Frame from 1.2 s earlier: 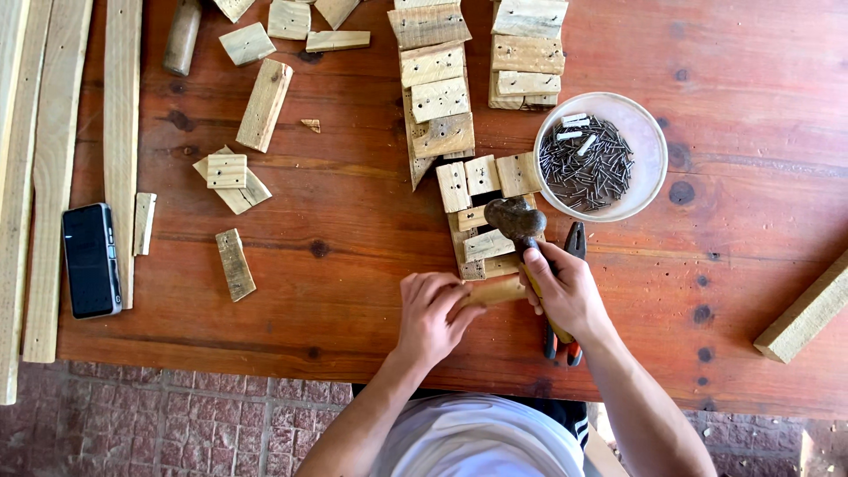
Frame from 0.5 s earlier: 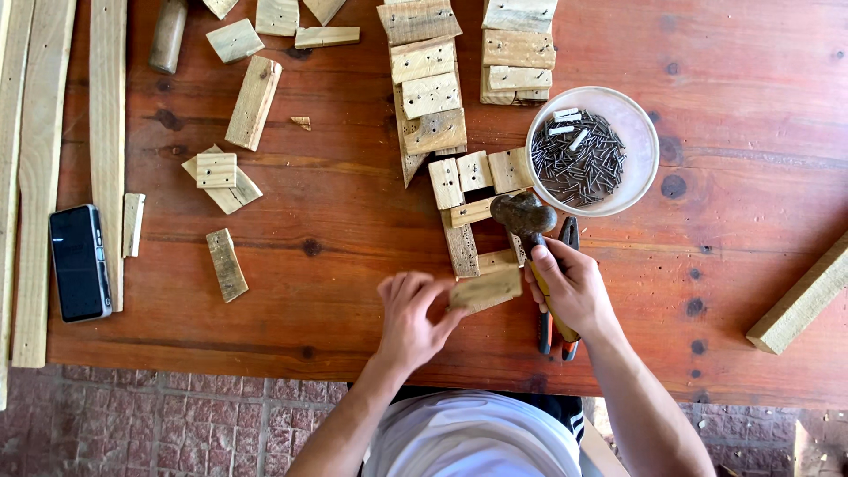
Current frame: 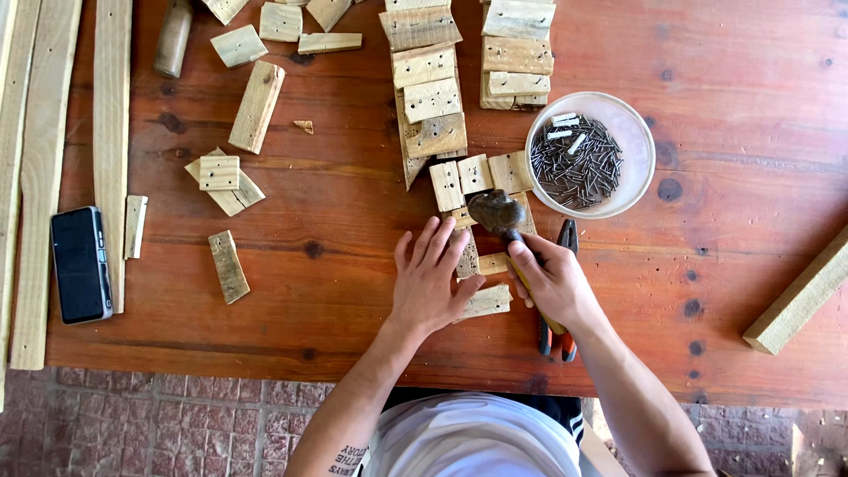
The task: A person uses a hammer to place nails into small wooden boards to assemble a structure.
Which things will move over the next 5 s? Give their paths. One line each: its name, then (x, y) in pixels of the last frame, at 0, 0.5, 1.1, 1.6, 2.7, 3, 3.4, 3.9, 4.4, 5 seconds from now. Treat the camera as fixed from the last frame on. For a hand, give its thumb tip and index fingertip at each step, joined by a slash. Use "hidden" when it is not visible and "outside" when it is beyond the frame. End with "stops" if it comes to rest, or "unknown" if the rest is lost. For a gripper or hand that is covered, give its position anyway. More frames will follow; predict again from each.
ball-peen hammer: (509, 232) (513, 226) (509, 231) (567, 246) (516, 232) (517, 231) (516, 230) (505, 224) (513, 222) (517, 219)
left hand: (483, 277)/(465, 233) (476, 273)/(461, 227) (474, 273)/(460, 229) (464, 280)/(456, 262) (469, 225)/(466, 208) (468, 222)/(465, 210) (467, 216)/(467, 212) (464, 215)/(465, 213) (472, 255)/(464, 238) (474, 274)/(472, 259)
right hand: (518, 246)/(502, 244) (516, 241)/(494, 247) (510, 245)/(494, 247) (541, 255)/(530, 293) (524, 242)/(514, 237) (524, 240)/(513, 235) (522, 239)/(512, 237) (513, 234)/(498, 247) (522, 234)/(505, 238) (524, 233)/(511, 242)

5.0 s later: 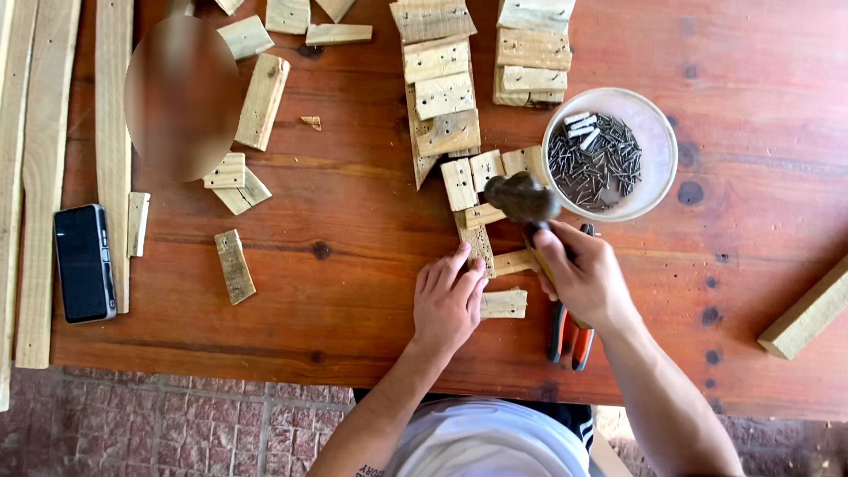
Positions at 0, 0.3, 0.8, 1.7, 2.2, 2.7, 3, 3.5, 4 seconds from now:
ball-peen hammer: (533, 221) (529, 236) (597, 266) (637, 272) (632, 270) (625, 245) (535, 210) (496, 178) (507, 176)
left hand: (485, 276)/(484, 261) (485, 274)/(484, 259) (495, 266)/(477, 256) (489, 215)/(482, 202) (491, 213)/(483, 197) (495, 250)/(482, 219) (489, 251)/(479, 222) (500, 266)/(464, 235) (499, 266)/(464, 236)
right hand: (540, 236)/(525, 245) (532, 252)/(528, 266) (606, 279)/(591, 298) (635, 289)/(646, 272) (628, 291)/(638, 272) (615, 268)/(613, 267) (544, 226)/(556, 241) (504, 186)/(521, 205) (515, 199)/(523, 201)

